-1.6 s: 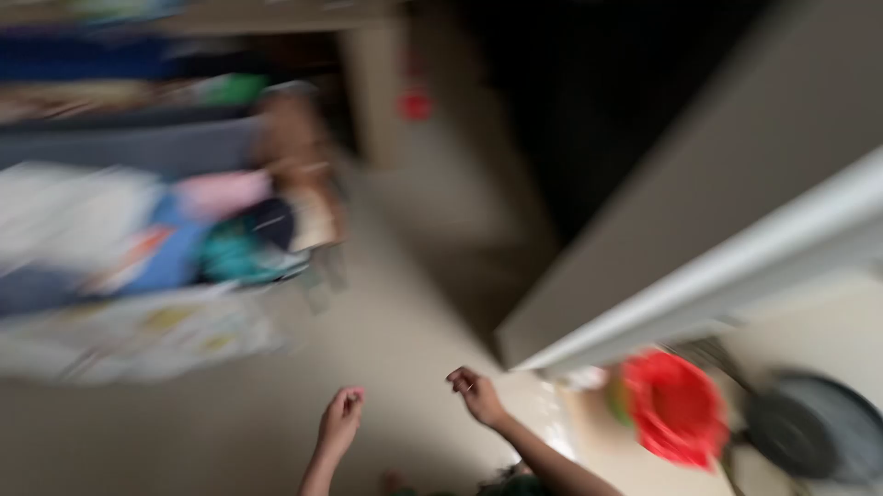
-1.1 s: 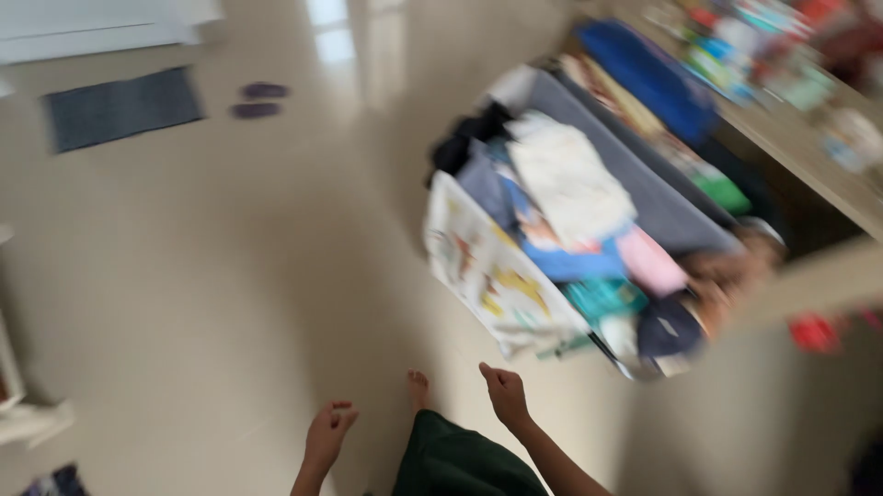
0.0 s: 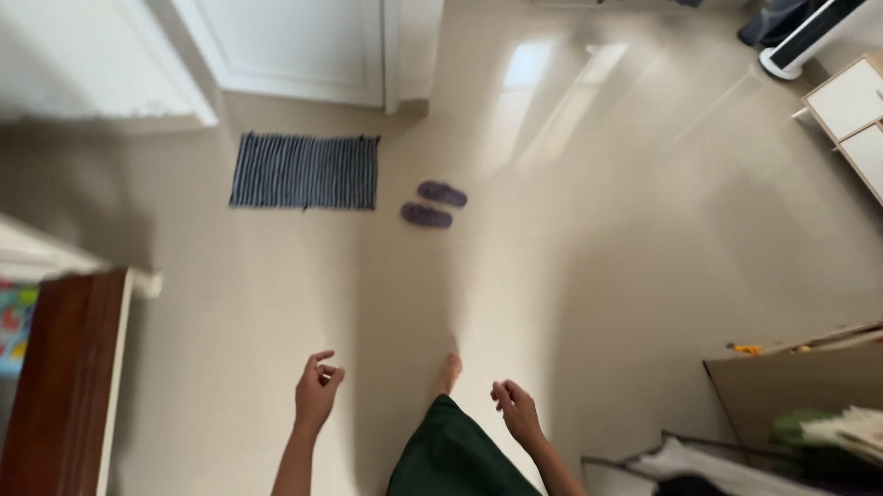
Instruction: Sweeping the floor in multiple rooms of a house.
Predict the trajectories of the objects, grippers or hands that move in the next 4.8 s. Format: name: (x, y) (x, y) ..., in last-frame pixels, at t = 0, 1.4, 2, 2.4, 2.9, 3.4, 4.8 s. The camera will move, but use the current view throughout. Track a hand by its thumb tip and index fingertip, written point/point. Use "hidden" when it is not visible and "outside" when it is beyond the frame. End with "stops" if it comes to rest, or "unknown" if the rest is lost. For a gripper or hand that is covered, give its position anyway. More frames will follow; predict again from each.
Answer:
left hand: (342, 371)/(331, 357) outside unknown
right hand: (493, 381)/(492, 396) (453, 15)/(455, 31) (390, 75)/(397, 81) (359, 118)/(365, 126) (305, 257)/(318, 255) outside unknown

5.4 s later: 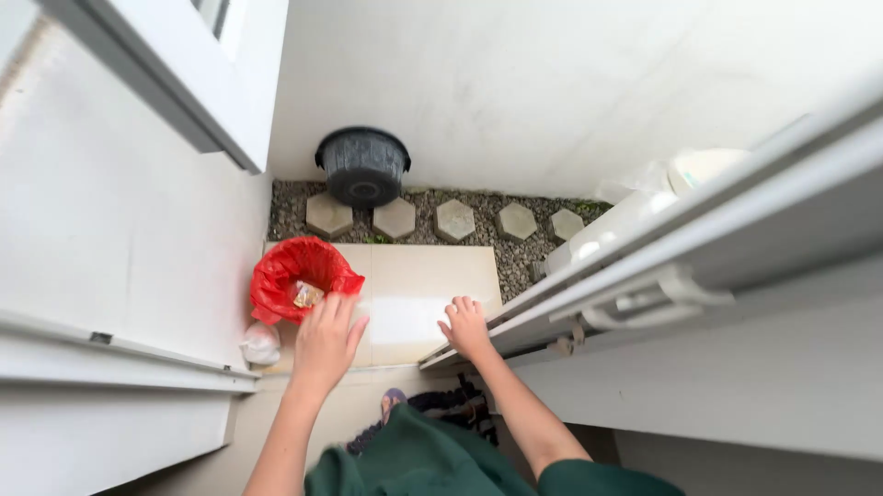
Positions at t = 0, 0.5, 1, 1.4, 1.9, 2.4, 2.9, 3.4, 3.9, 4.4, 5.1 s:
broom with green handle and red head: hidden hidden outside outside outside outside outside outside (470, 78) (428, 170) (254, 354)
left hand: (364, 322)/(357, 301) (378, 176)/(376, 148) (351, 112)/(345, 84) (323, 30)/(321, 22) unknown
right hand: (437, 326)/(446, 316) (446, 300)/(460, 292) (347, 86)/(351, 82) (273, 0)/outside outside outside outside outside (446, 91)/(446, 102) (394, 197)/(402, 203) (283, 430)/(282, 428)

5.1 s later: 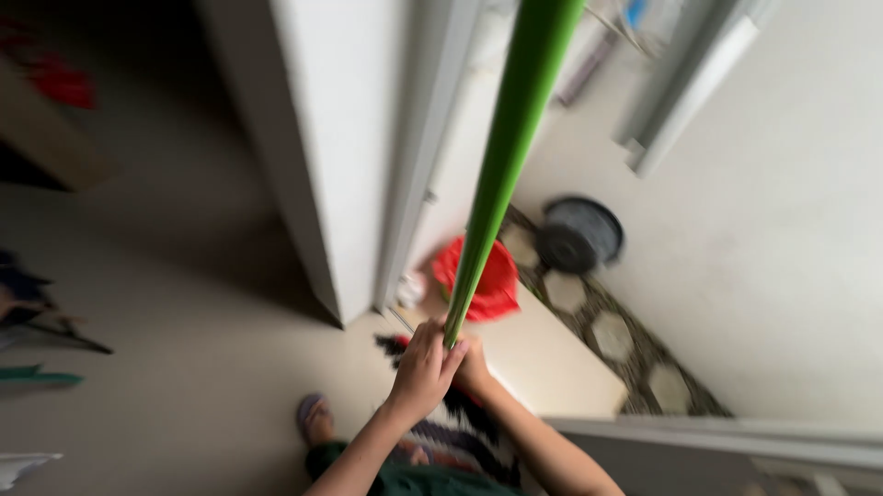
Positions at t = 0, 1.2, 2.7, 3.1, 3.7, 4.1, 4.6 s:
broom with green handle and red head: (466, 282) (168, 101) outside outside outside outside outside
left hand: (464, 344)/(454, 325) (110, 116)/(113, 107) outside outside outside outside outside
right hand: (436, 348)/(439, 345) (28, 23)/(68, 73) outside outside outside outside outside

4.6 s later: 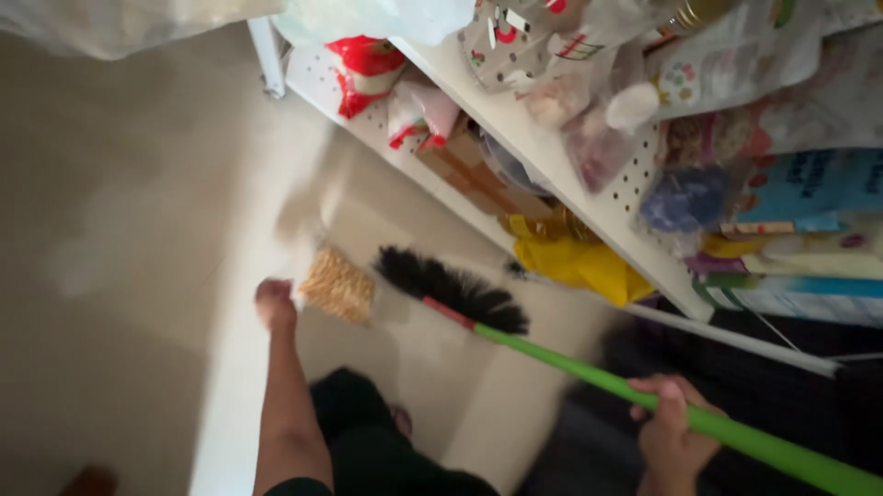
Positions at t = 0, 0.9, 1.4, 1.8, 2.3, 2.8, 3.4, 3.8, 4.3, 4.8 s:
broom with green handle and red head: (579, 369) outside outside outside outside (705, 419) (706, 404) (729, 414) outside (656, 381)
small clear bag of nuts: (333, 284) (820, 295) hidden hidden hidden hidden hidden hidden hidden hidden
left hand: (285, 277)/(282, 283) outside (707, 183)/(703, 155) (603, 277)/(612, 214) outside outside outside outside outside outside
right hand: (673, 385)/(641, 384) outside/(630, 478) outside outside outside (707, 449)/(694, 444) (714, 423)/(691, 408) (730, 445)/(718, 418) outside (650, 397)/(638, 385)

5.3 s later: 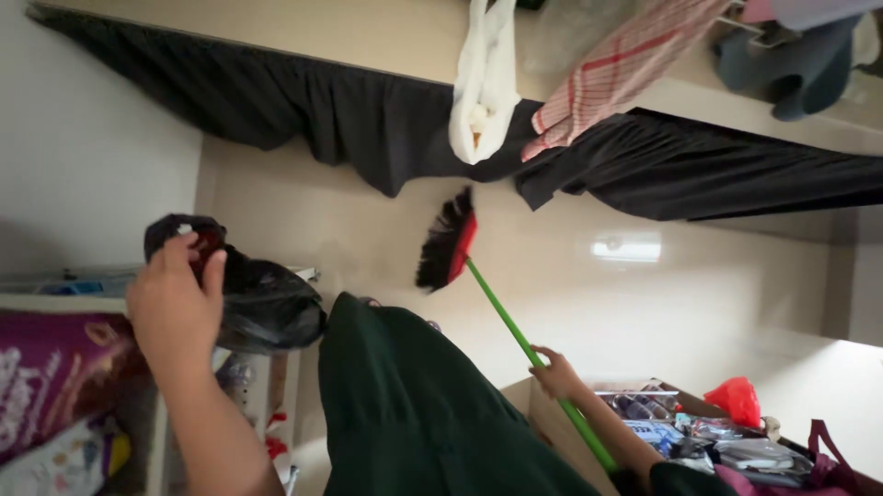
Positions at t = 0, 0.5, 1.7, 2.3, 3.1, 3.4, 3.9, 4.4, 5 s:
broom with green handle and red head: (513, 328) (471, 324) (342, 147) (371, 181) outside outside outside outside outside
left hand: (219, 252)/(191, 238) (202, 243)/(185, 233) (225, 240)/(206, 229) (246, 227)/(212, 186) (267, 149)/(190, 73) (227, 237)/(200, 216) (235, 262)/(213, 248) (229, 258)/(210, 251) (239, 257)/(223, 258)
right hand: (531, 367)/(532, 346) (606, 464)/(586, 417) (474, 304)/(461, 264) (497, 350)/(490, 297) (345, 5)/outside outside outside outside outside

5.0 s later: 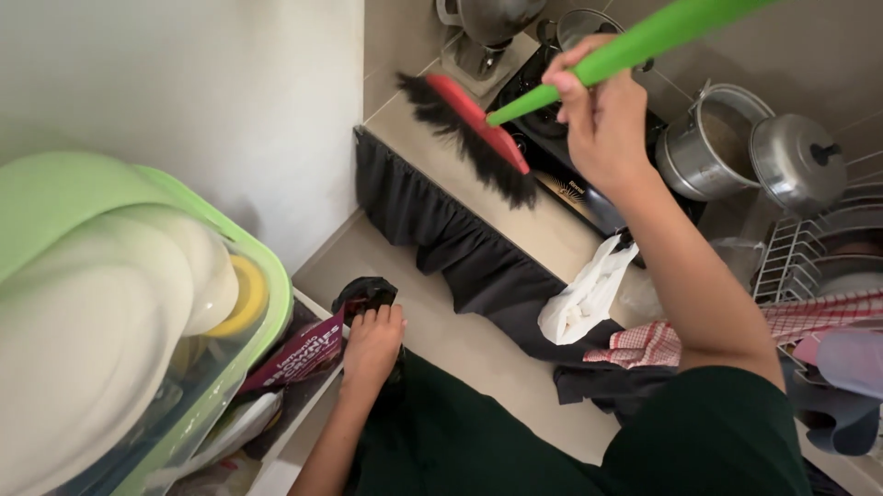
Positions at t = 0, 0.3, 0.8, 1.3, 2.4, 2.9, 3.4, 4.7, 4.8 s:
broom with green handle and red head: (552, 91) (466, 66) (473, 157) (500, 113) (543, 345) (497, 467) (496, 436) (405, 335) (416, 341)
left hand: (404, 324)/(394, 319) (402, 321)/(393, 316) (403, 321)/(392, 319) (404, 320)/(393, 316) (401, 322)/(400, 299) (388, 316)/(383, 305) (397, 324)/(392, 312) (403, 335)/(399, 320) (402, 334)/(398, 320)
right hand: (557, 72)/(568, 57) (451, 74)/(468, 67) (463, 161)/(462, 153) (501, 99)/(493, 95) (551, 345)/(551, 329) (495, 468)/(494, 453) (504, 462)/(502, 444) (407, 355)/(411, 341) (422, 361)/(422, 351)

